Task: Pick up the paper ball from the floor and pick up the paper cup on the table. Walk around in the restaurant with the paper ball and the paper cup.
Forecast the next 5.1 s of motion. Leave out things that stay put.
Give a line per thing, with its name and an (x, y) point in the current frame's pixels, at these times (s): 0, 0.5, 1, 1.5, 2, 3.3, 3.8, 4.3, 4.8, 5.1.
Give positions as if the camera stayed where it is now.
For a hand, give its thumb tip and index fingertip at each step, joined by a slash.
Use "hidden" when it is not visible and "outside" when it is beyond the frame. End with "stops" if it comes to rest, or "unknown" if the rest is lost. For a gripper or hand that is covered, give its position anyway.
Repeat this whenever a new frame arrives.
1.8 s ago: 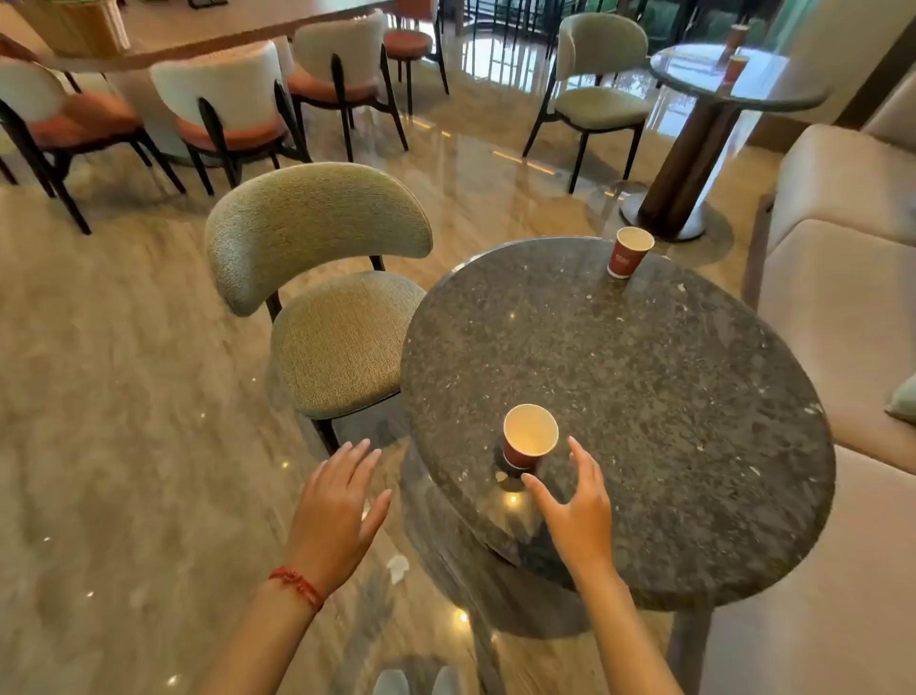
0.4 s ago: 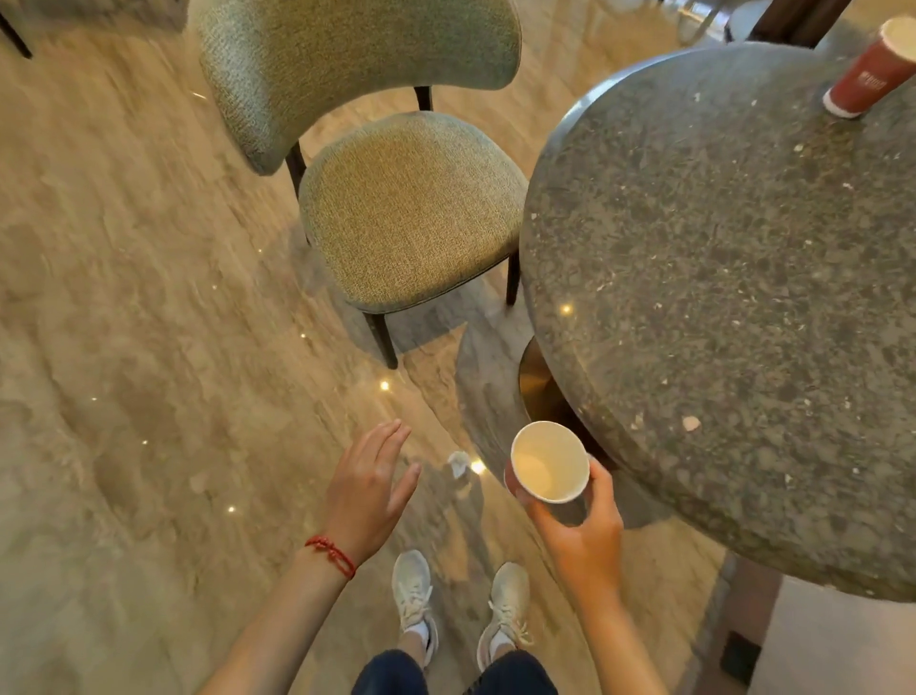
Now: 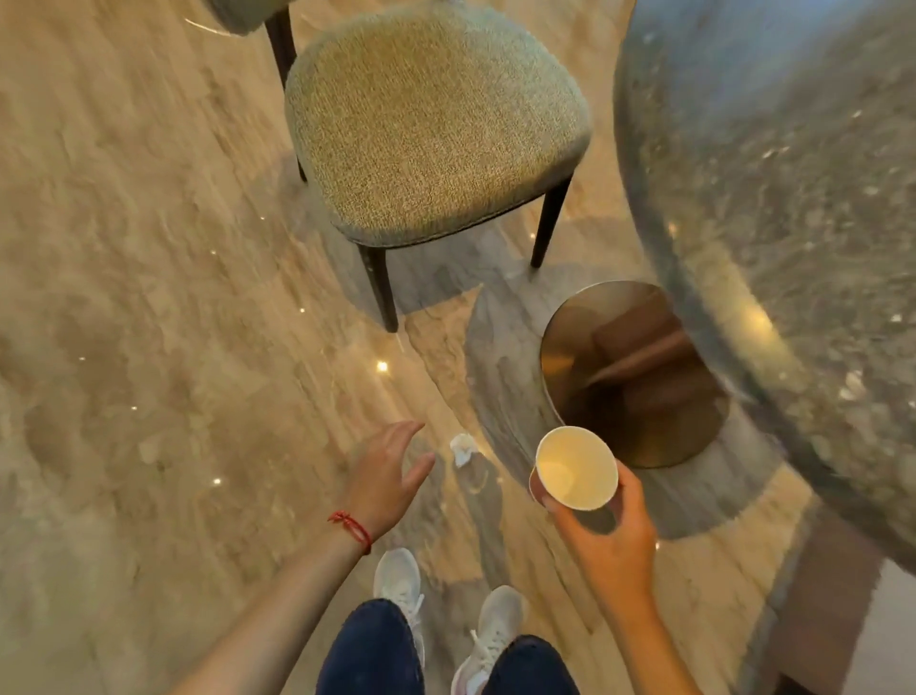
crumpled white paper ball: (462, 450) (462, 450) (469, 444) (456, 438) (403, 450) outside outside outside outside outside
red paper cup: (572, 470) (536, 451) (539, 462) (519, 453) (478, 441) outside outside outside outside outside
left hand: (433, 450)/(422, 420) (457, 448)/(448, 431) (475, 453)/(462, 432) (457, 446)/(456, 443) (405, 452)/(406, 450) outside outside outside outside outside
right hand: (540, 505)/(592, 456) (521, 472)/(549, 440) (523, 479)/(547, 454) (506, 471)/(529, 443) (466, 465)/(490, 427) outside outside outside outside outside

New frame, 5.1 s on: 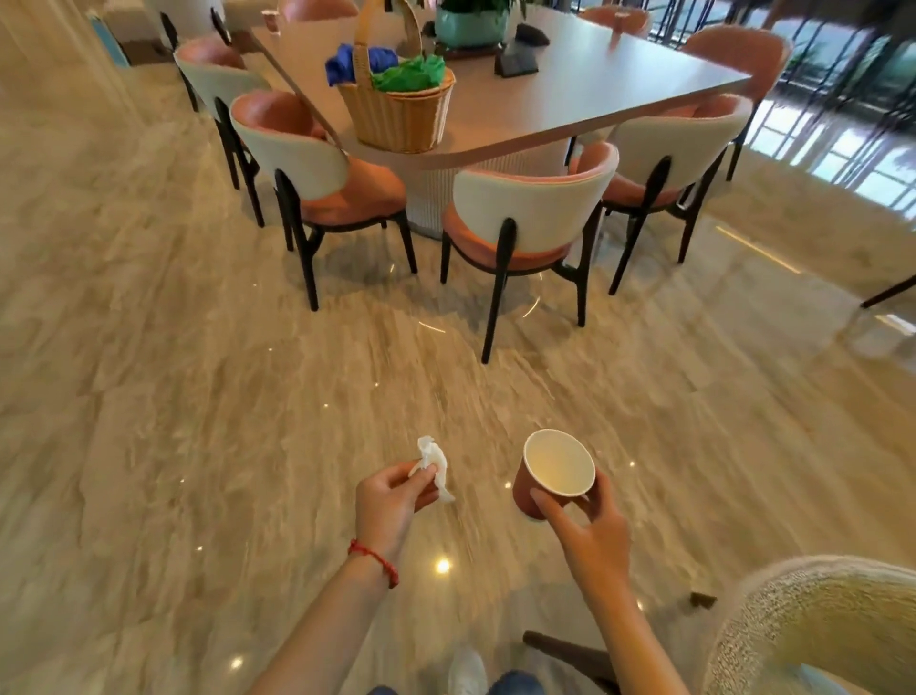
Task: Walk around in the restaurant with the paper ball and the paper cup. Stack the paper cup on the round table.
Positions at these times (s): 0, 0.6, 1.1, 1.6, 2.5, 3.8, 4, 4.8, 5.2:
crumpled white paper ball: (432, 461) (545, 331) (641, 302) (779, 264) outside outside outside hidden hidden
red paper cup: (554, 471) (630, 370) (722, 330) (870, 306) outside outside outside outside hidden
left hand: (434, 468)/(435, 463) (544, 335)/(546, 331) (639, 305)/(641, 307) (777, 266)/(780, 268) outside outside outside outside unknown
right hand: (530, 496)/(570, 457) (603, 377)/(647, 368) (697, 328)/(737, 336) (841, 303)/(886, 309) outside outside outside unknown

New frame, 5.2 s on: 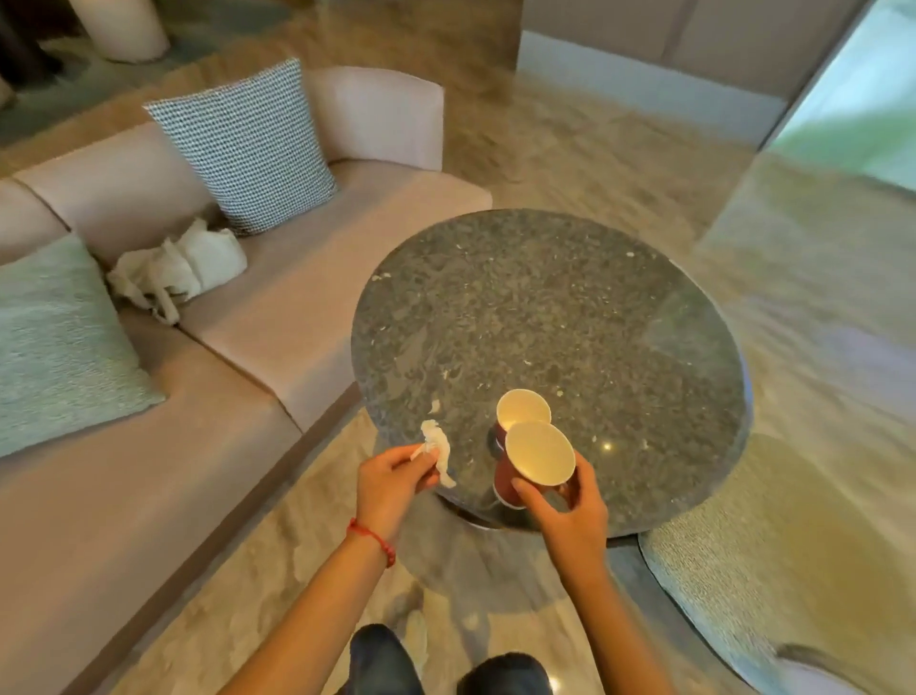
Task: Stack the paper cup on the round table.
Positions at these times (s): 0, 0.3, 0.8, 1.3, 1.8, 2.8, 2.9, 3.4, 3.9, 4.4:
crumpled white paper ball: (435, 446) (450, 415) (448, 409) (439, 416) (415, 416) outside outside hidden hidden hidden
red paper cup: (535, 460) (551, 417) (539, 400) (526, 419) (509, 401) (136, 652) outside outside hidden hidden
red paper cup: (520, 413) (520, 413) (520, 413) (520, 413) (505, 416) (162, 657) outside outside hidden hidden
left hand: (433, 451)/(436, 448) (449, 420)/(451, 418) (447, 413)/(450, 410) (438, 424)/(441, 416) (415, 422)/(417, 415) outside outside unknown
right hand: (512, 485)/(550, 447) (525, 435)/(568, 403) (516, 421)/(557, 389) (497, 444)/(553, 404) (483, 428)/(519, 391) outside/(130, 635) outside outside unknown

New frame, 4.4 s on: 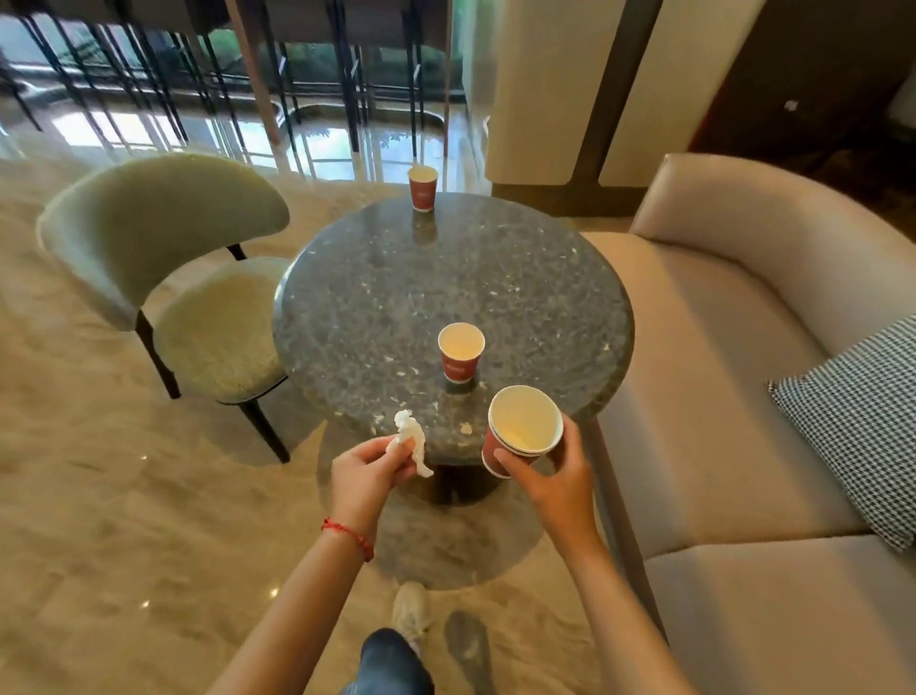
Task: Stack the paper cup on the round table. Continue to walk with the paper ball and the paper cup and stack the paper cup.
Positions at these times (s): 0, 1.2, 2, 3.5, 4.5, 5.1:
crumpled white paper ball: (411, 436) (378, 368) (195, 418) outside outside outside
red paper cup: (524, 423) (463, 347) (275, 351) outside outside (2, 92)
red paper cup: (517, 444) (460, 335) (258, 338) outside outside outside
red paper cup: (461, 353) (461, 353) (277, 359) outside outside outside
left hand: (410, 438)/(415, 437) (380, 369)/(382, 366) (199, 423)/(199, 420) outside outside outside
right hand: (493, 455)/(537, 408) (443, 371)/(471, 330) (272, 395)/(276, 338) outside outside outside/(3, 88)

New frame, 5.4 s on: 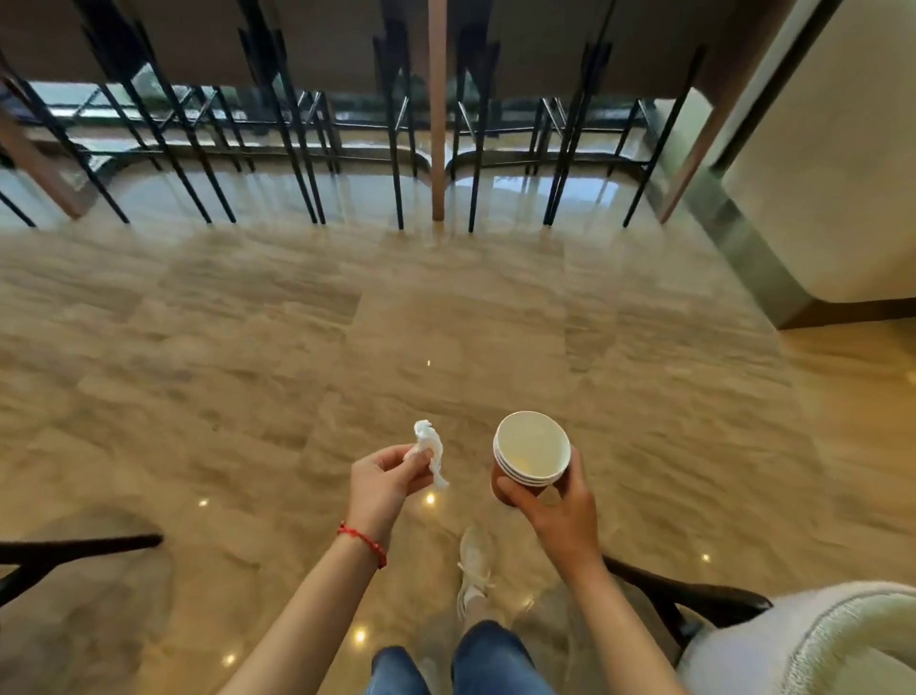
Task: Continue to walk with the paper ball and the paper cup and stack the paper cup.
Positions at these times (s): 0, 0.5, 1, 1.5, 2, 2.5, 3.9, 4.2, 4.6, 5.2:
crumpled white paper ball: (429, 446) (520, 282) (626, 221) (738, 249) (911, 277) outside outside outside outside outside
red paper cup: (531, 447) (603, 294) (690, 250) (793, 298) outside outside outside outside outside outside
red paper cup: (525, 467) (596, 308) (679, 258) (773, 300) outside outside outside outside outside outside
red paper cup: (522, 477) (593, 315) (672, 263) (762, 300) outside outside outside outside outside outside
left hand: (430, 450)/(434, 453) (520, 286)/(524, 288) (623, 226)/(628, 226) (731, 253)/(727, 257) (901, 281)/(903, 282) outside outside outside outside outside
right hand: (497, 487)/(533, 445) (570, 321)/(604, 295) (651, 258)/(694, 249) (745, 292)/(795, 297) outside outside outside outside outside outside

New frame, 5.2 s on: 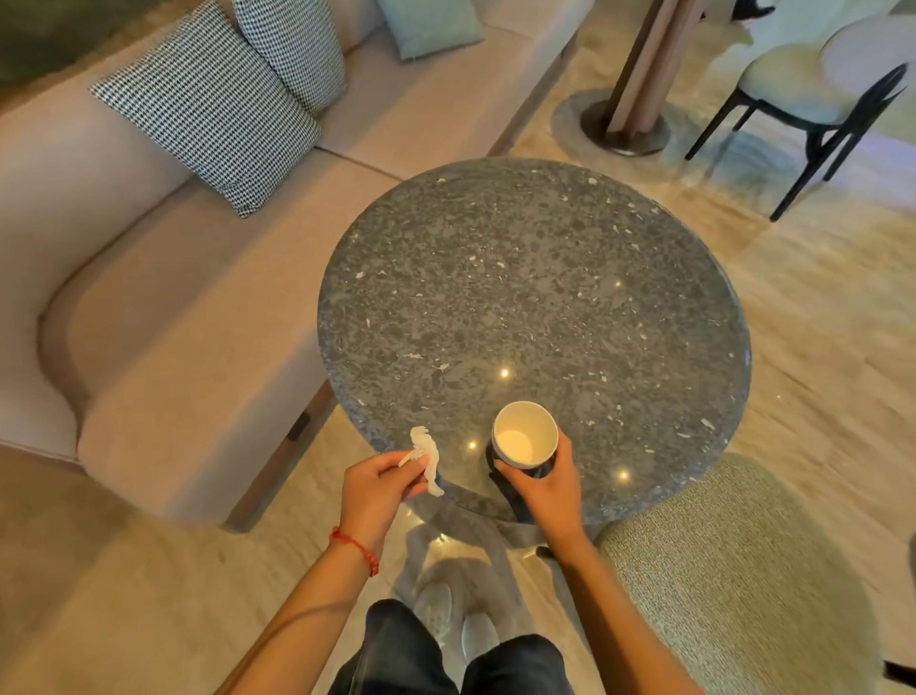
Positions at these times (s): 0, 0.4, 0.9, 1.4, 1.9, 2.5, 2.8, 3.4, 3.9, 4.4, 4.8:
crumpled white paper ball: (425, 453) (479, 444) (669, 589) outside outside hidden hidden hidden hidden hidden hidden
red paper cup: (524, 434) (583, 454) outside outside hidden hidden hidden hidden hidden hidden hidden
red paper cup: (522, 447) (572, 469) outside outside hidden hidden hidden hidden hidden hidden hidden
red paper cup: (521, 456) (565, 478) outside outside hidden hidden hidden hidden hidden hidden hidden
red paper cup: (520, 464) (555, 488) outside outside hidden hidden hidden hidden hidden hidden hidden
left hand: (426, 455)/(431, 455) (475, 448)/(480, 447) (660, 590)/(669, 595) outside unknown
right hand: (497, 466)/(537, 421) (542, 480)/(591, 453) outside outside unknown

